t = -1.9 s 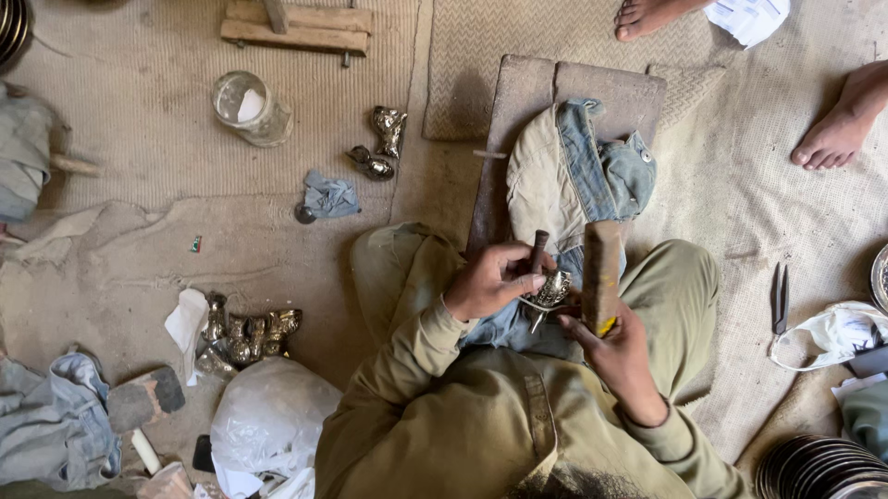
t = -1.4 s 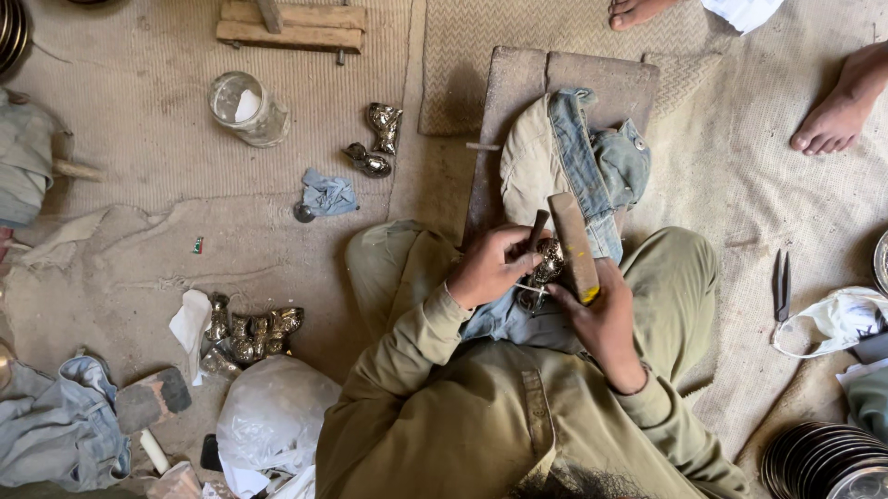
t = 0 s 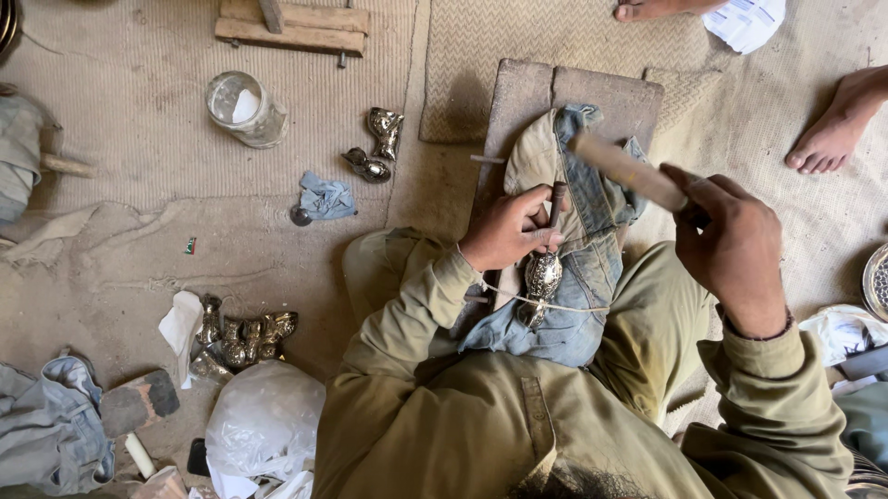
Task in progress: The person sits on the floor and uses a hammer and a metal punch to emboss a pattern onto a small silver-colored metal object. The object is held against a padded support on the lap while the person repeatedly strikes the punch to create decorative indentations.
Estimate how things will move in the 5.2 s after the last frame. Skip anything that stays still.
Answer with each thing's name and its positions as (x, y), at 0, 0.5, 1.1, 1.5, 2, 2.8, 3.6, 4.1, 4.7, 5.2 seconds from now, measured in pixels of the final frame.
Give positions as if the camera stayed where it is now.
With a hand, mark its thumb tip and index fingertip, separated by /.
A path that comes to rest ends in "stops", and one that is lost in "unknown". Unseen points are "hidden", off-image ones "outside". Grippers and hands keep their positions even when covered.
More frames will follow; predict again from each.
wooden mallet stick with yellow handle end: (648, 183) (643, 200) (642, 200) (641, 198) (646, 182) (598, 227) (578, 231) (636, 238) (692, 259) (701, 256)
dark metal punch: (556, 211) (556, 212) (553, 213) (551, 213) (547, 215) (495, 200) (511, 215) (582, 229) (593, 242) (591, 240)
small silver embossed figurine: (541, 283) (538, 284) (540, 284) (539, 283) (538, 284) (539, 281) (553, 286) (556, 294) stops
left hand: (561, 238)/(566, 207) (560, 239)/(567, 214) (555, 240)/(563, 216) (552, 238)/(558, 218) (549, 242)/(554, 223) (508, 216)/(505, 200) (525, 231)/(520, 212) (590, 252)/(582, 219) (593, 258)/(595, 220) (593, 259)/(596, 219)
right hand: (684, 210)/(666, 167) (673, 214)/(647, 180) (679, 211)/(650, 176) (678, 214)/(650, 179) (683, 209)/(659, 173) (579, 265)/(595, 235) (557, 294)/(563, 239) (631, 283)/(653, 237) (740, 295)/(717, 249) (747, 293)/(734, 253)

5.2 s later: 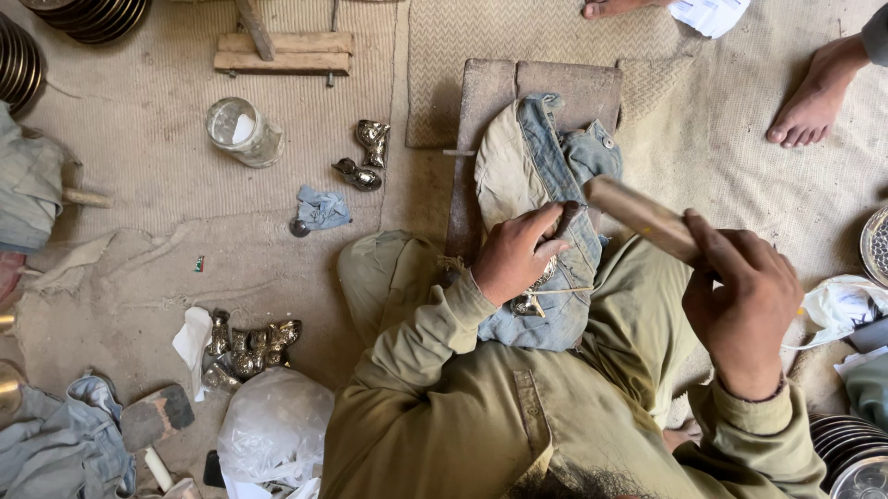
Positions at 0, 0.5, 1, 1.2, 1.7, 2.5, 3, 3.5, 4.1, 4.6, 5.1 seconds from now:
wooden mallet stick with yellow handle end: (663, 229) (668, 221) (664, 216) (676, 206) (654, 234) (656, 226) (647, 235) (655, 212) (642, 220) (633, 235) (571, 239)
dark metal punch: (563, 225) (565, 227) (563, 228) (563, 229) (562, 232) (558, 236) (555, 235) (551, 237) (551, 239) (542, 235) (528, 246)
left hand: (567, 243)/(566, 205) (568, 245)/(566, 214) (567, 248)/(563, 216) (566, 249)/(568, 213) (564, 253)/(567, 217) (560, 259)/(567, 231) (558, 258)/(565, 234) (554, 261)/(563, 236) (551, 263)/(559, 243) (541, 258)/(551, 238) (535, 259)/(542, 238)
right hand: (712, 260)/(692, 221) (711, 256)/(693, 214) (710, 247)/(689, 211) (708, 251)/(714, 205) (704, 253)/(685, 218) (697, 257)/(679, 217) (697, 255)/(665, 216) (694, 249)/(689, 201) (683, 250)/(670, 202) (678, 253)/(645, 220) (541, 280)/(554, 252)

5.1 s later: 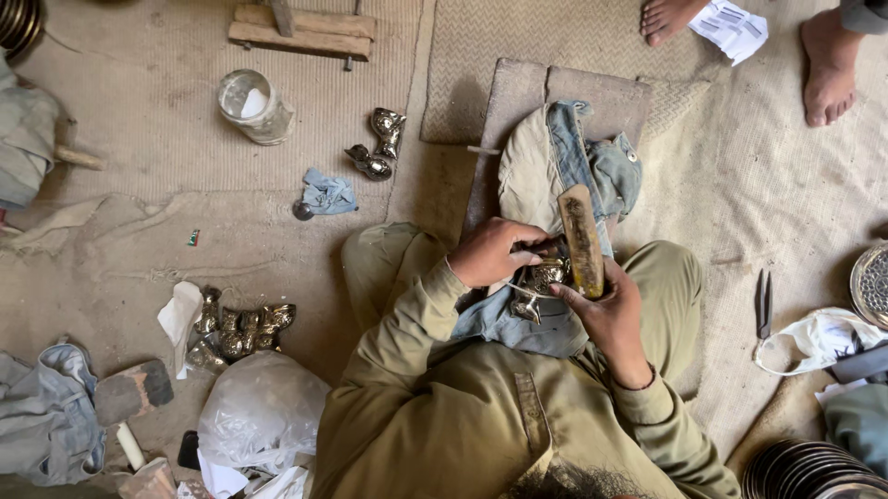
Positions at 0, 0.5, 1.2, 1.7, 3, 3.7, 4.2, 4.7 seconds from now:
wooden mallet stick with yellow handle end: (581, 243) (582, 243) (648, 214) (645, 235) (642, 232) (632, 246) (626, 252) (625, 259)
dark metal punch: (536, 247) (533, 248) (556, 225) (556, 229) (548, 236) (540, 239) (534, 243) (532, 250)
left hand: (542, 261)/(550, 240) (536, 253)/(541, 236) (560, 248)/(560, 215) (562, 251)/(567, 221) (556, 256)/(558, 233) (549, 258)/(549, 243) (541, 263)/(536, 255) (537, 267)/(532, 258)
right hand: (548, 282)/(563, 254) (550, 271)/(578, 252) (655, 254)/(673, 207) (690, 252)/(666, 213) (686, 258)/(660, 224) (678, 255)/(654, 228) (670, 270)/(645, 235) (671, 274)/(635, 240)

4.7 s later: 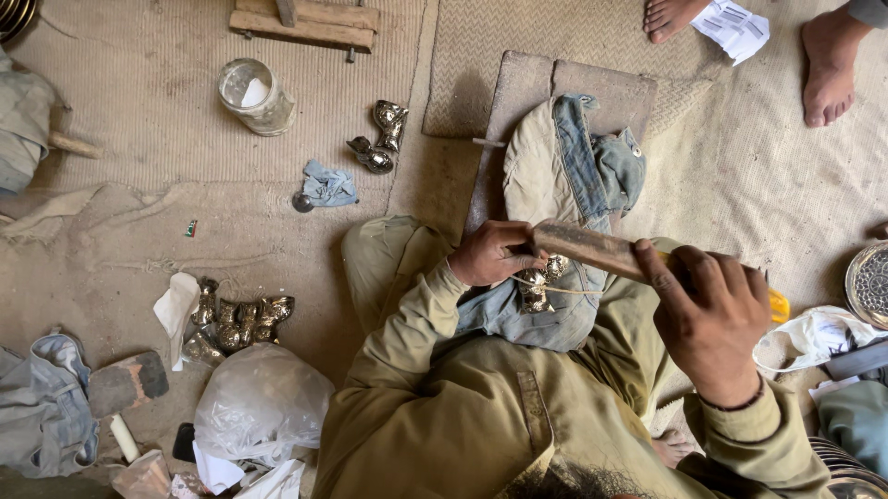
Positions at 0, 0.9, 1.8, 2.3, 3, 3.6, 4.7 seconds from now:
wooden mallet stick with yellow handle end: (631, 259) (629, 261) (630, 265) (640, 269) (635, 272) (637, 277) (641, 269)
left hand: (541, 266)/(536, 257) (541, 262)/(537, 246) (547, 266)/(542, 249) (548, 267)/(541, 254) (550, 268)/(548, 255) (550, 274)/(551, 256) (551, 273)/(559, 253)
right hand: (676, 275)/(642, 240) (665, 283)/(641, 235) (670, 286)/(641, 244) (675, 287)/(657, 245) (678, 289)/(653, 253) (675, 296)/(661, 257) (679, 296)/(670, 259)

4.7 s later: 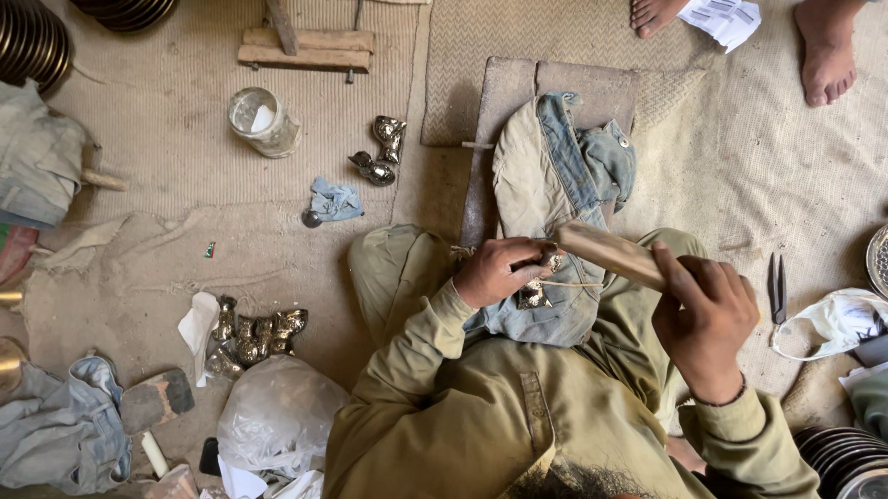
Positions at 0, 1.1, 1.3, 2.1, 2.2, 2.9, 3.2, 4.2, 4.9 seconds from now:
wooden mallet stick with yellow handle end: (631, 261) (560, 248) (545, 237) (569, 215) (590, 178) (639, 255) (622, 277) (673, 286) (676, 297)
dark metal punch: (540, 256) (513, 241) (509, 244) (523, 235) (520, 232) (533, 249) (554, 249) (582, 260) (574, 262)
small silver embossed figurine: (536, 281) (538, 275) (535, 275) (545, 258) (551, 247) (553, 258) (554, 270) (555, 280) (544, 277)
left hand: (547, 271)/(553, 251) (520, 262)/(516, 243) (521, 258)/(516, 236) (530, 256)/(526, 229) (529, 250)/(526, 227) (539, 260)/(538, 239) (565, 266)/(565, 247) (575, 274)/(593, 247) (566, 276)/(582, 249)
right hand: (673, 286)/(657, 248) (557, 288)/(571, 238) (547, 281)/(555, 233) (549, 257)/(564, 223) (559, 241)/(569, 209) (601, 282)/(617, 265) (596, 311)/(616, 280) (693, 331)/(711, 297) (686, 326)/(685, 298)

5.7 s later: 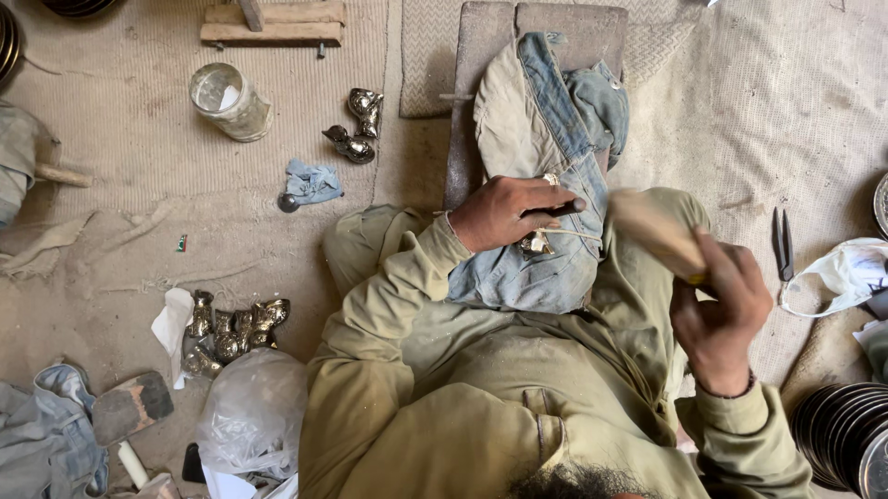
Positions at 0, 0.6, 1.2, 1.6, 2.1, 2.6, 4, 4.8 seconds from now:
wooden mallet stick with yellow handle end: (663, 243) (652, 223) (640, 232) (640, 228) (659, 217) (638, 205) (623, 204) (533, 152)
dark metal punch: (563, 208) (559, 207) (550, 208) (548, 206) (549, 203) (546, 196) (525, 200) (516, 261)
left hand: (552, 225)/(573, 200) (554, 224)/(569, 198) (555, 222)/(565, 200) (555, 220)/(562, 204) (548, 219)/(561, 196) (548, 219)/(559, 198) (536, 219)/(535, 211) (524, 277)/(522, 255)
right hand: (690, 261)/(704, 228) (705, 259)/(697, 221) (699, 262)/(690, 220) (695, 255)/(682, 215) (698, 244)/(677, 210) (698, 228)/(675, 201) (686, 232)/(652, 193) (540, 221)/(553, 183)

